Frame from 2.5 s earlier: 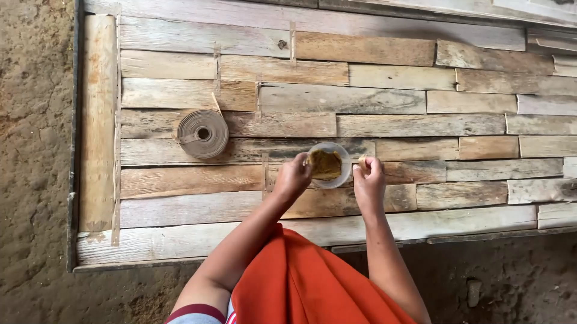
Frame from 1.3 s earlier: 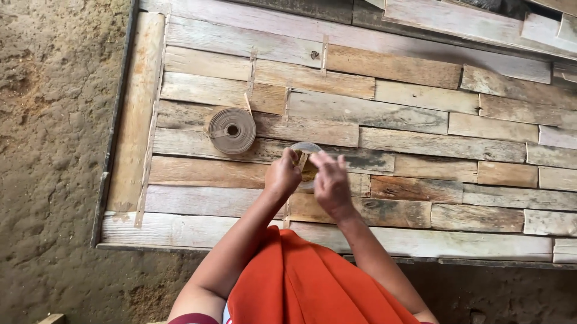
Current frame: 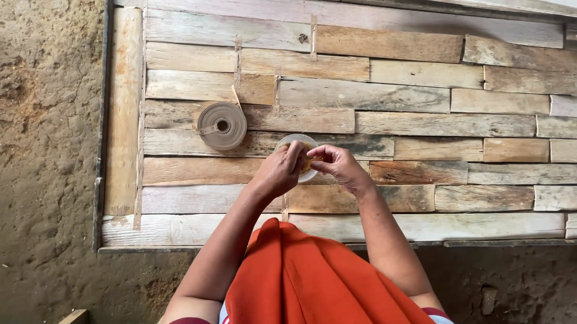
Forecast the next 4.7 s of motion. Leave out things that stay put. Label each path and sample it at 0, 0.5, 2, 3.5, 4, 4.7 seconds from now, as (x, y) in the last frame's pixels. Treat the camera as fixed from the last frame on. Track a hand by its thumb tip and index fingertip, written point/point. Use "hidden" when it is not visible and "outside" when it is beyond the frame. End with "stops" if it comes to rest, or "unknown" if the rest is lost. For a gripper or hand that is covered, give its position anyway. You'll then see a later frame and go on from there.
short strip of brown paper tape: (307, 164) (299, 166) (385, 200) (376, 60) (371, 65) (370, 66)
left hand: (301, 160)/(301, 154) (289, 167)/(291, 136) (391, 203)/(388, 178) (360, 59)/(368, 34) (356, 65)/(375, 43) (361, 66)/(373, 48)
right hand: (307, 166)/(309, 155) (305, 164)/(308, 160) (402, 210)/(402, 196) (379, 58)/(385, 59) (369, 62)/(375, 62) (371, 63)/(376, 63)

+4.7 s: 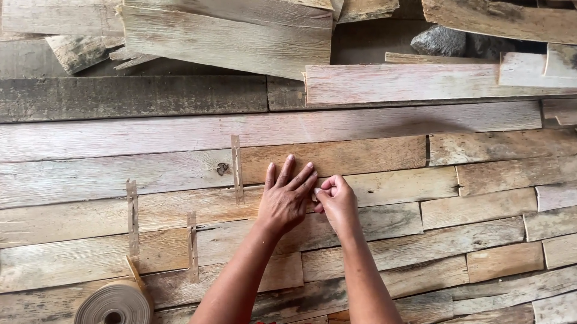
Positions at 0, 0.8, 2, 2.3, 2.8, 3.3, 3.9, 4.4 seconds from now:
roll of brown paper tape: (113, 311) (113, 311) (113, 311) (113, 311) (113, 311) (113, 311) (119, 312) outside
left hand: (303, 199)/(316, 174) (312, 196)/(310, 162) (288, 189)/(284, 152) (287, 190)/(283, 153) (289, 191)/(285, 153) (283, 194)/(296, 157) outside outside
right hand: (316, 192)/(322, 190) (322, 183)/(341, 175) (324, 110)/(342, 82) (299, 120)/(307, 93) (302, 144)/(306, 123) (314, 191)/(310, 183) outside/(128, 321) outside/(104, 320)

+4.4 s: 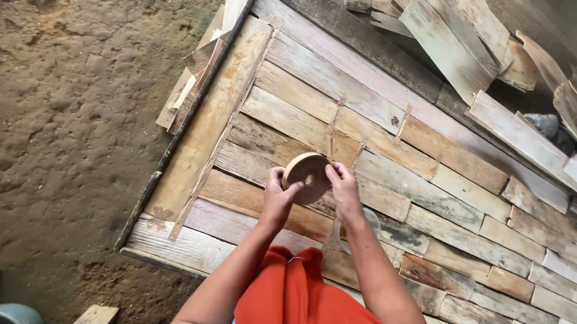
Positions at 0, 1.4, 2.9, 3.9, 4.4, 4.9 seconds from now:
roll of brown paper tape: (307, 178) (429, 254) (421, 231) (433, 248) (431, 244) (414, 232)
long strip of perforated brown paper tape: hidden hidden (419, 310) outside outside (484, 317)
left hand: (303, 184)/(289, 173) (430, 260)/(444, 260) (403, 249)/(435, 239) (423, 264)/(450, 243) (418, 264)/(444, 238) (397, 254)/(426, 237)
right hand: (325, 166)/(324, 163) (419, 275)/(422, 270) (435, 288)/(442, 258) (418, 276)/(414, 274) (456, 280)/(461, 263) (410, 298)/(400, 283)

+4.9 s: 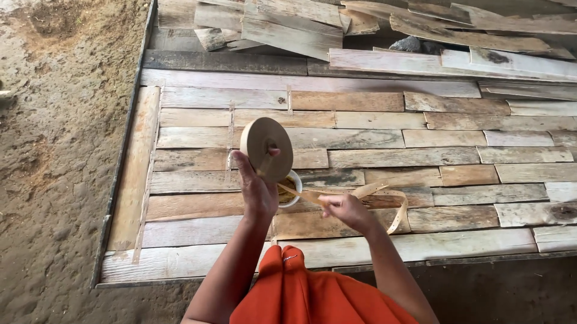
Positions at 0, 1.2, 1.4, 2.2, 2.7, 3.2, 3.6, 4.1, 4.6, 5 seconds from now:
roll of brown paper tape: (267, 149) (241, 149) (240, 158) stops
long strip of perforated brown paper tape: (388, 193) (370, 183) (362, 170) (371, 184) (372, 187) (379, 186) (385, 213) (361, 200) (347, 165) (347, 163)
left hand: (233, 160)/(258, 143) (263, 156)/(252, 140) (260, 166)/(251, 150) (274, 197)/(279, 207) (271, 199)/(276, 207) (268, 179)/(281, 188) (349, 196)/(355, 192) (352, 134)/(343, 128) (336, 117)/(334, 116) (337, 118)/(336, 115)
right hand: (327, 210)/(318, 205) (314, 162)/(311, 153) (309, 150)/(302, 141) (304, 147)/(318, 129) (282, 219)/(269, 191) (288, 213)/(273, 190) (352, 143)/(349, 133) (356, 142)/(356, 145) (340, 134)/(338, 138) (340, 135)/(338, 141)

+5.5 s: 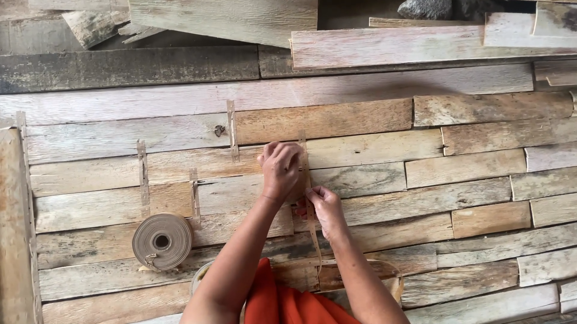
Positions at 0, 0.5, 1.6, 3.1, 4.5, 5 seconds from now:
long strip of perforated brown paper tape: (316, 241) (314, 243) (319, 255) (301, 219) (319, 306) (360, 261)
left hand: (300, 154)/(302, 153) (307, 169)/(308, 155) (307, 185)/(307, 156) (304, 195)/(305, 148) (204, 311)/(200, 303) (204, 299)/(198, 293)
right hand: (307, 188)/(305, 194) (308, 187)/(306, 194) (303, 189)/(301, 196) (304, 187)/(330, 150) (326, 268)/(339, 256) (228, 320)/(211, 288)

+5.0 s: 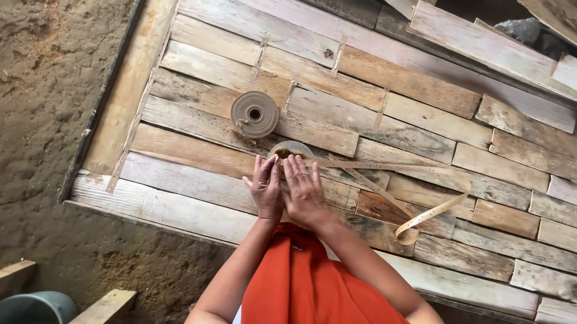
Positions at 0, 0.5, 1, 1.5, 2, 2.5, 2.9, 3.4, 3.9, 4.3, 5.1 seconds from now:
long strip of perforated brown paper tape: (424, 171) (389, 179) (405, 185) (418, 182) (424, 173) (475, 202) (491, 177) (456, 179) (427, 183) stops
left hand: (279, 166)/(276, 159) (267, 144)/(266, 143) (309, 185)/(317, 169) (415, 252)/(432, 243) (442, 228)/(470, 228) (377, 152)/(398, 159) (427, 171)/(431, 167) (403, 129)/(401, 124) (357, 133)/(357, 129) (358, 131)/(360, 128) (356, 134)/(360, 125)
right hand: (283, 196)/(284, 163) (282, 195)/(283, 165) (353, 170)/(349, 160) (371, 181)/(369, 174) (322, 214)/(314, 203) (404, 195)/(401, 180) (406, 195)/(414, 163) (384, 188)/(376, 194) (349, 169)/(343, 177) (344, 169)/(339, 177) (344, 169)/(339, 177)

